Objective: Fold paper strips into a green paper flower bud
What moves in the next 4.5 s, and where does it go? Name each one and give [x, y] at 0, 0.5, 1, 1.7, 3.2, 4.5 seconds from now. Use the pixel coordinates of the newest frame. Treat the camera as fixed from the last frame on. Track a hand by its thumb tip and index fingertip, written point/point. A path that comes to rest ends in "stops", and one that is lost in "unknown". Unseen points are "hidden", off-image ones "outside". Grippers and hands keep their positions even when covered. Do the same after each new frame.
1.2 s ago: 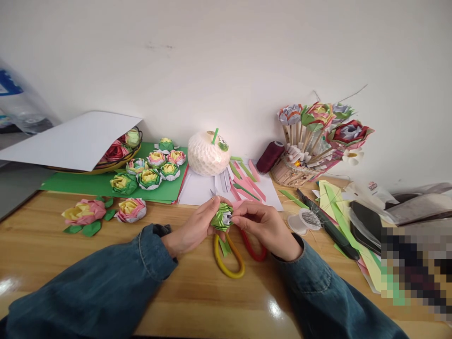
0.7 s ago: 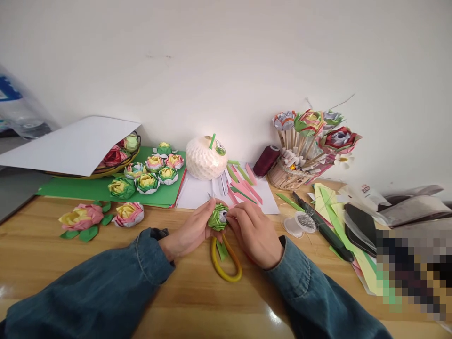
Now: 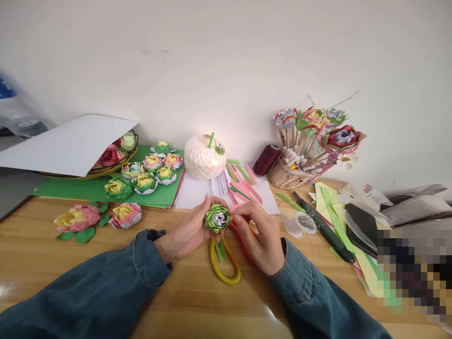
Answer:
green paper flower bud: [217, 218] [219, 214] [220, 214] [219, 214] [217, 219] [213, 229]
left hand: [212, 195]/[227, 207] [214, 198]/[227, 203] [217, 199]/[227, 204] [216, 201]/[226, 204] [219, 202]/[229, 204] [217, 200]/[225, 218]
right hand: [237, 216]/[232, 218] [229, 219]/[227, 220] [230, 215]/[228, 220] [231, 223]/[226, 224] [222, 220]/[227, 221] [225, 225]/[221, 229]

